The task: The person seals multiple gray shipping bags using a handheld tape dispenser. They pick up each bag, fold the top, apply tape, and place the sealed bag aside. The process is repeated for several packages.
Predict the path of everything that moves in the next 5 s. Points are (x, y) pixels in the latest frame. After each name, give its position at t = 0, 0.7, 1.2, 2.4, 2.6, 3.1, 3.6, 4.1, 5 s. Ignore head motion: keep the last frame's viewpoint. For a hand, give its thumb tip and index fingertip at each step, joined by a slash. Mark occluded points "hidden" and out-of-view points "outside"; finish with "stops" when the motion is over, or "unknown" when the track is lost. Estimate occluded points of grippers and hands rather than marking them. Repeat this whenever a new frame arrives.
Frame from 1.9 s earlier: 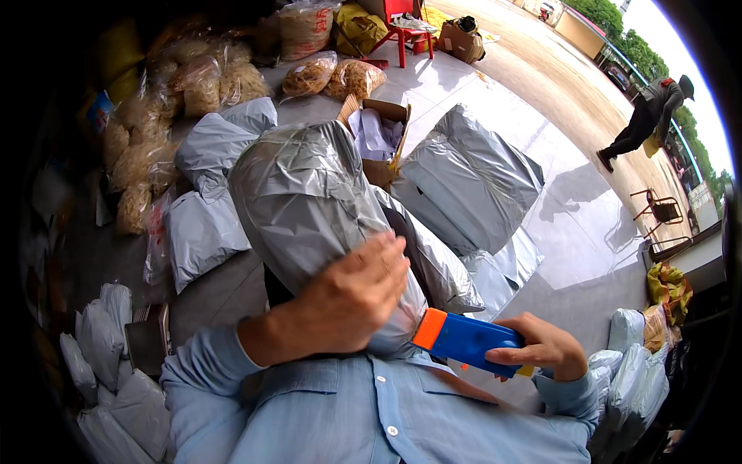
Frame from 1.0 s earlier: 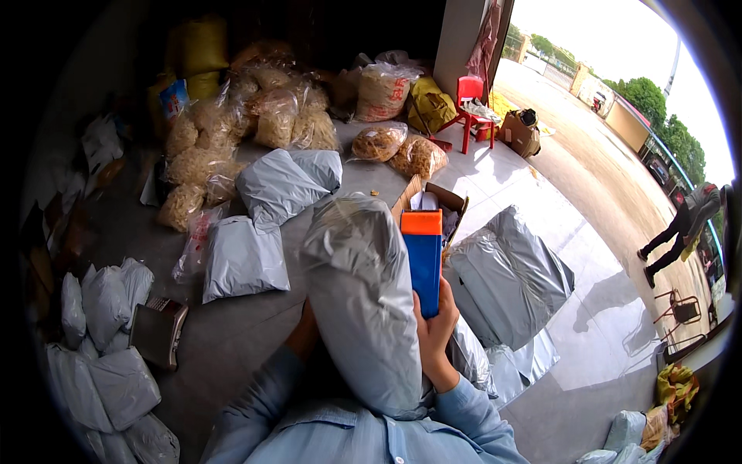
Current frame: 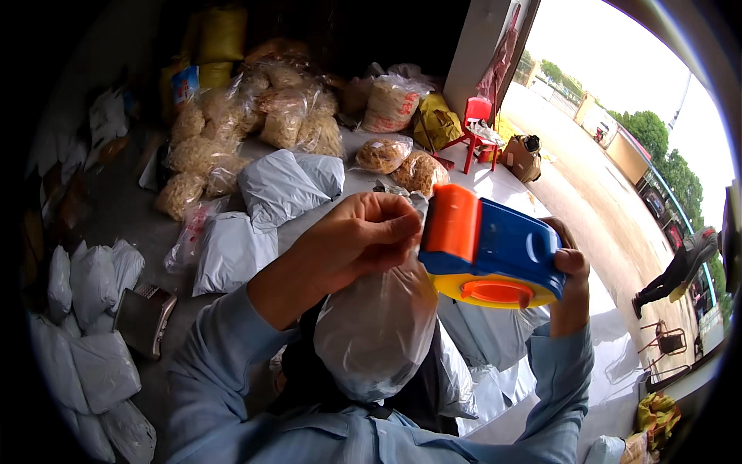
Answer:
blue and orange tape dispenser: (493, 249) (425, 300) (351, 276) (320, 297) (374, 345) (471, 379) (465, 327) (437, 309) (577, 327)
large gray filled shipping bag: (376, 313) (336, 291) (321, 320) (309, 313) (298, 308) (315, 325) (309, 319) (289, 324) (511, 305)
left hand: (415, 209)/(414, 227) (299, 273)/(308, 271) (283, 249)/(282, 224) (247, 276)/(253, 213) (234, 293)/(236, 235) (261, 347)/(222, 256) (354, 407)/(374, 382) (208, 307)/(203, 297) (481, 298)/(490, 252)
right hand: (555, 251)/(524, 222) (449, 295)/(444, 288) (353, 279)/(369, 283) (347, 320)/(345, 291) (413, 366)/(398, 350) (443, 400)/(472, 390) (479, 339)/(470, 333) (429, 327)/(444, 320) (563, 327)/(577, 336)

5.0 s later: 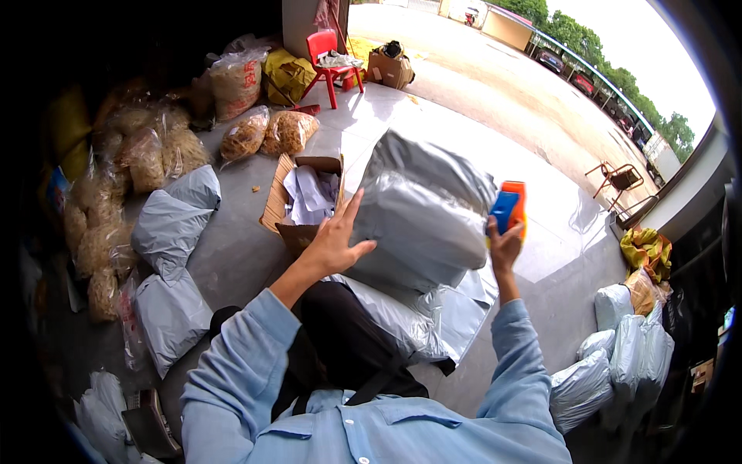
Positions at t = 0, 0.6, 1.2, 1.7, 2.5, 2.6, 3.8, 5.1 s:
blue and orange tape dispenser: (508, 211) (469, 236) (350, 281) (248, 282) (175, 318) (173, 319) (154, 329) (149, 352)
flatter gray filled shipping bag: (388, 316) (388, 316) (388, 316) (388, 316) (374, 309) (371, 311) (370, 274) (370, 274)
empty gray mailer bag with black lining: (466, 311) (466, 311) (466, 311) (466, 311) (466, 311) (466, 311) (465, 311) (484, 284)
left hand: (372, 240)/(356, 187) (324, 273)/(313, 232) (336, 294)/(349, 281) (224, 305)/(237, 280) (157, 334)/(166, 319) (158, 336)/(165, 320) (140, 346)/(146, 331) (139, 366)/(146, 351)
right hand: (490, 218)/(513, 220) (449, 249)/(474, 242) (351, 327)/(365, 282) (431, 281)/(458, 248) (393, 359)/(402, 320) (400, 353)/(408, 313) (457, 355)/(462, 355) (464, 323)/(470, 331)

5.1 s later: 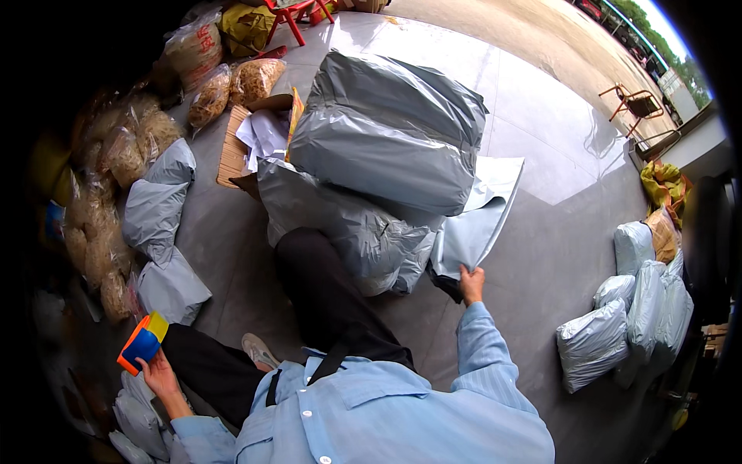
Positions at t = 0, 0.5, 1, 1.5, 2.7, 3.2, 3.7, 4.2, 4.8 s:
blue and orange tape dispenser: (143, 343) (149, 346) (134, 331) (154, 338) (154, 350) (155, 348) (159, 354) (165, 365) (177, 395)
empty gray mailer bag with black lining: (478, 220) (525, 191) (469, 51) (106, 148) (171, 291) (187, 293) (197, 299) (197, 309) (187, 336)
left hand: (137, 359)/(141, 343) (145, 366)/(147, 349) (122, 349)/(123, 330) (142, 343)/(147, 330) (141, 358)/(148, 345) (143, 352)/(150, 342) (149, 360)/(156, 351) (152, 370)/(159, 359) (167, 406)/(169, 393)
right hand: (460, 265)/(467, 274) (583, 160)/(582, 153) (566, 1)/outside unknown

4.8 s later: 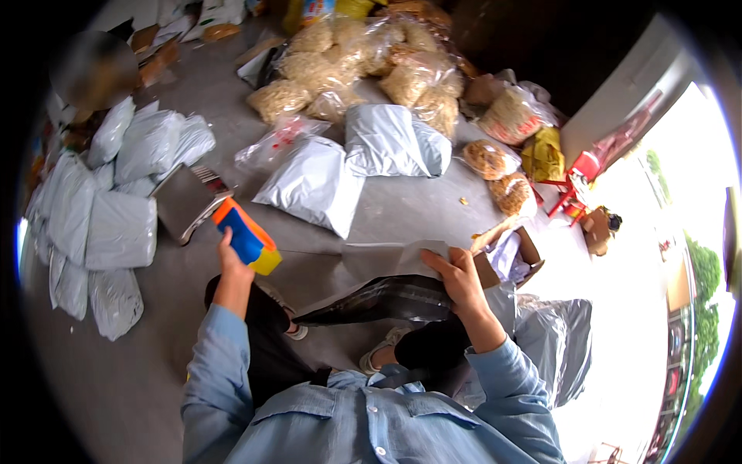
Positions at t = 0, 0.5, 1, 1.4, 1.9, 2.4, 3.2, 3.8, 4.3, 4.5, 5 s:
blue and orange tape dispenser: (246, 237) (218, 236) (150, 276) (103, 353) (274, 220) (412, 235) (417, 239) (421, 236) (421, 232) (426, 232) (434, 250)
empty gray mailer bag with black lining: (383, 282) (368, 284) (236, 204) (174, 238) (176, 272) stops
light gray square filled shipping bag: (314, 183) (314, 183) (314, 183) (314, 183) (314, 183) (314, 183) (312, 192) (331, 187) (357, 223) (364, 220) (367, 248)
left hand: (226, 224)/(241, 222) (193, 238)/(209, 226) (155, 277)/(154, 280) (110, 347)/(110, 346) (265, 231)/(276, 219) (339, 227)/(339, 219) (260, 215)/(256, 211) (279, 227)/(279, 225) (355, 260)/(357, 257) (279, 251)/(275, 247) (312, 241)/(306, 252)
right hand: (426, 250)/(424, 261) (383, 234)/(385, 246) (186, 140)/(206, 150) (184, 236)/(203, 240) (297, 262)/(303, 227) (425, 225)/(415, 228) (431, 233)/(422, 242) (434, 231)/(425, 241) (433, 228)/(423, 238) (441, 226)/(428, 239) (444, 244)/(426, 252)

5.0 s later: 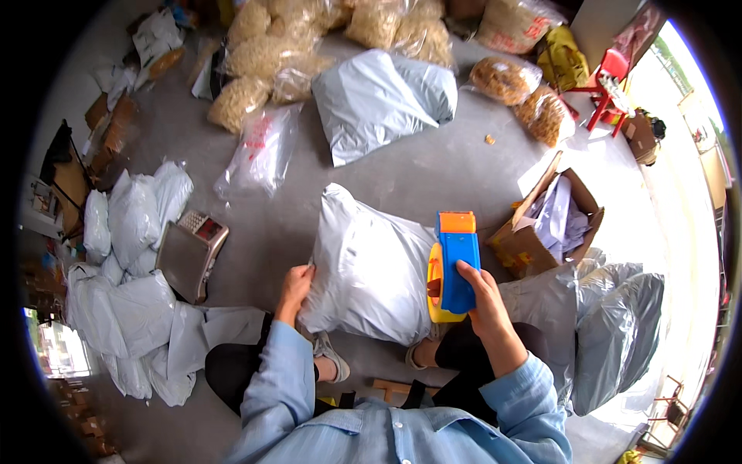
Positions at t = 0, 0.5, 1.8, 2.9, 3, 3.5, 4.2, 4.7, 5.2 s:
blue and orange tape dispenser: (453, 267) (457, 309) (377, 375) (410, 394) (411, 393) (405, 394) (398, 368) (378, 353) (454, 426)
light gray square filled shipping bag: (371, 269) (382, 328) (321, 365) (361, 329) (363, 327) (360, 337) (329, 311) (335, 294) (350, 408)
left hand: (312, 267)/(311, 280) (361, 330)/(362, 348) (323, 326)/(352, 335) (322, 278)/(321, 280) (319, 277)/(317, 281) (341, 308)/(346, 274) (363, 348)/(360, 312) (315, 272)/(331, 260) (269, 368)/(306, 369)
right hand: (464, 260)/(443, 266) (463, 304)/(448, 306) (396, 408)/(388, 376) (422, 404)/(428, 391) (422, 402)/(429, 389) (426, 424)/(417, 392) (406, 352)/(406, 348) (383, 369)/(387, 353) (479, 453)/(477, 407)

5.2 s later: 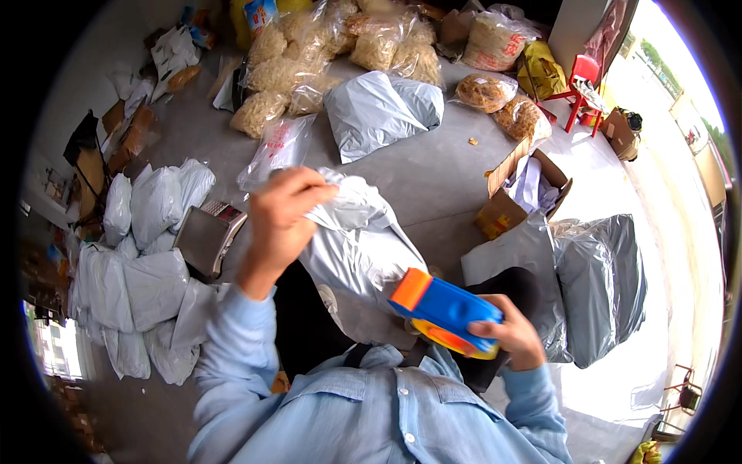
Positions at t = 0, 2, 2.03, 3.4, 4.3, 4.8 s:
blue and orange tape dispenser: (448, 313) (518, 318) (513, 316) (574, 294) (550, 369) (570, 292)
light gray square filled shipping bag: (357, 241) (379, 253) (376, 254) (404, 277) (413, 275) (395, 257)
left hand: (304, 206)/(333, 190) (454, 341)/(495, 266) (455, 339)/(489, 266) (254, 217)/(246, 181) (456, 351)/(482, 318) (465, 380)/(486, 359)
right hand: (474, 330)/(467, 305) (564, 345)/(546, 304) (566, 344)/(545, 300) (653, 314)/(632, 258) (563, 390)/(559, 371) (573, 315)/(580, 302)

